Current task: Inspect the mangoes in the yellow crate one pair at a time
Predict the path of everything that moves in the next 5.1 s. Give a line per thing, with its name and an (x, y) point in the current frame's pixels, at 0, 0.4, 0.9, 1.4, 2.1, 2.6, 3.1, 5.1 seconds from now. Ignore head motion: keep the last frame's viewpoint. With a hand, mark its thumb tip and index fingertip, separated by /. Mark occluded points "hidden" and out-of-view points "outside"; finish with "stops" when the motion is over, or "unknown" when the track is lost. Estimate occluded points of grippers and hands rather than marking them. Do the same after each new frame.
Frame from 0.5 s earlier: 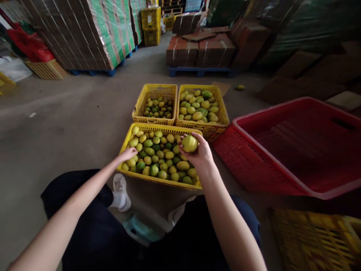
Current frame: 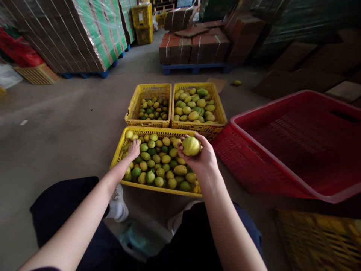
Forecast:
yellow-green mango: (191, 146) (197, 143) (183, 134) (166, 151) (159, 150) (164, 144) (160, 142) (160, 146)
yellow mango: (136, 141) (135, 138) (135, 133) (134, 149) (130, 144) (139, 142) (133, 140) (131, 141)
left hand: (139, 150)/(140, 143) (138, 147)/(139, 142) (130, 128)/(137, 132) (133, 134)/(142, 139) (127, 128)/(140, 141) (136, 135)/(142, 131) (133, 132)/(132, 131) (129, 130)/(131, 128)
right hand: (191, 133)/(188, 135) (204, 133)/(196, 133) (188, 127)/(181, 130) (158, 144)/(156, 145) (147, 141)/(143, 142) (160, 135)/(151, 139) (156, 134)/(153, 138) (150, 135)/(149, 138)

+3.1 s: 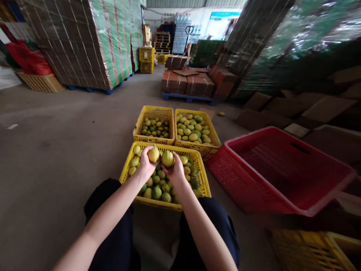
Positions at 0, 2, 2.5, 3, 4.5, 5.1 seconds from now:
yellow mango: (153, 154) (151, 155) (149, 157) (155, 160) (146, 152) (145, 150)
left hand: (151, 146)/(152, 146) (148, 145)/(151, 143) (148, 147)/(154, 145) (153, 149)/(157, 149) (142, 145)/(149, 144) (142, 141)/(148, 143)

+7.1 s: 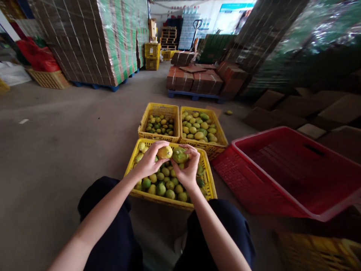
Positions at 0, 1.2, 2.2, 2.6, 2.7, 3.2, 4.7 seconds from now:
yellow-green mango: (180, 155) (173, 156) (168, 158) (166, 159) (167, 157) (172, 159) (173, 159)
yellow mango: (165, 153) (153, 152) (153, 151) (153, 154) (153, 152) (155, 151) (156, 149)
left hand: (170, 159)/(169, 146) (150, 143)/(156, 142) (146, 133)/(155, 143) (146, 138)/(154, 149) (147, 136)/(154, 146) (154, 141)/(154, 143) (151, 143)/(158, 142)
right hand: (172, 159)/(184, 154) (173, 151)/(177, 149) (162, 165)/(170, 156) (159, 165)/(172, 159) (159, 164)/(173, 154) (170, 149)/(171, 152) (174, 147)/(173, 150)

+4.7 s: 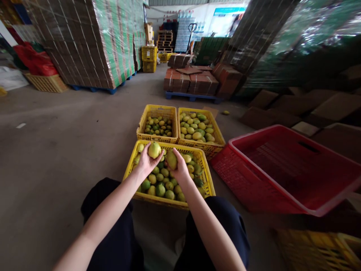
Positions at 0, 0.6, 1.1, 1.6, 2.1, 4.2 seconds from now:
yellow-green mango: (171, 160) (175, 161) (174, 159) (168, 165) (160, 149) hidden
yellow mango: (155, 150) (153, 155) (153, 155) (148, 151) (140, 148) hidden
left hand: (150, 144)/(156, 143) (151, 142)/(155, 147) (149, 146)/(156, 145) (145, 145)/(151, 141) (138, 142)/(140, 137) (173, 157)/(170, 157)
right hand: (171, 147)/(171, 151) (178, 145)/(171, 155) (177, 147)/(172, 150) (169, 156)/(166, 157) (163, 142)/(160, 144) (199, 158)/(202, 159)

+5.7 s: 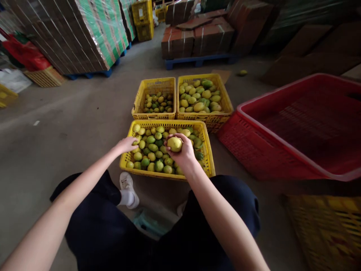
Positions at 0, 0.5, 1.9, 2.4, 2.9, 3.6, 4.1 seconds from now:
plump yellow mango: (175, 144) (189, 134) (169, 134) (163, 137) (163, 139) (160, 138) (165, 135)
left hand: (138, 146)/(138, 142) (141, 147)/(143, 141) (144, 119)/(147, 121) (147, 119)/(149, 127) (143, 123)/(149, 131) (144, 124)/(146, 129) (151, 120)/(149, 123)
right hand: (174, 134)/(174, 135) (188, 125)/(189, 125) (170, 117)/(168, 119) (169, 125)/(171, 120) (166, 123)/(163, 130) (161, 122)/(161, 130) (165, 124)/(169, 130)

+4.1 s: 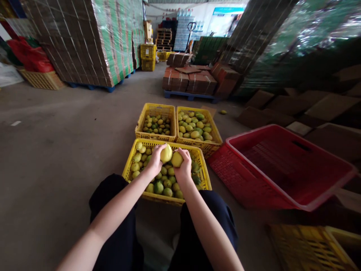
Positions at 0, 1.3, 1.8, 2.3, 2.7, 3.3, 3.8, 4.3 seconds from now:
plump yellow mango: (177, 159) (178, 156) (181, 145) (171, 168) (159, 211) (164, 263) (186, 150) (187, 150)
pale yellow mango: (166, 153) (162, 152) (167, 146) (158, 169) (143, 220) (142, 252) (169, 145) (173, 150)
left hand: (165, 143)/(163, 145) (158, 146)/(165, 147) (175, 153)/(168, 139) (162, 179)/(159, 164) (146, 233)/(145, 206) outside/(147, 225) (170, 146)/(167, 139) (176, 153)/(171, 145)
right hand: (178, 149)/(180, 154) (180, 145)/(178, 151) (178, 149)/(185, 140) (169, 171)/(170, 160) (158, 224)/(156, 201) outside/(166, 246) (182, 154)/(186, 142) (184, 153)/(188, 146)

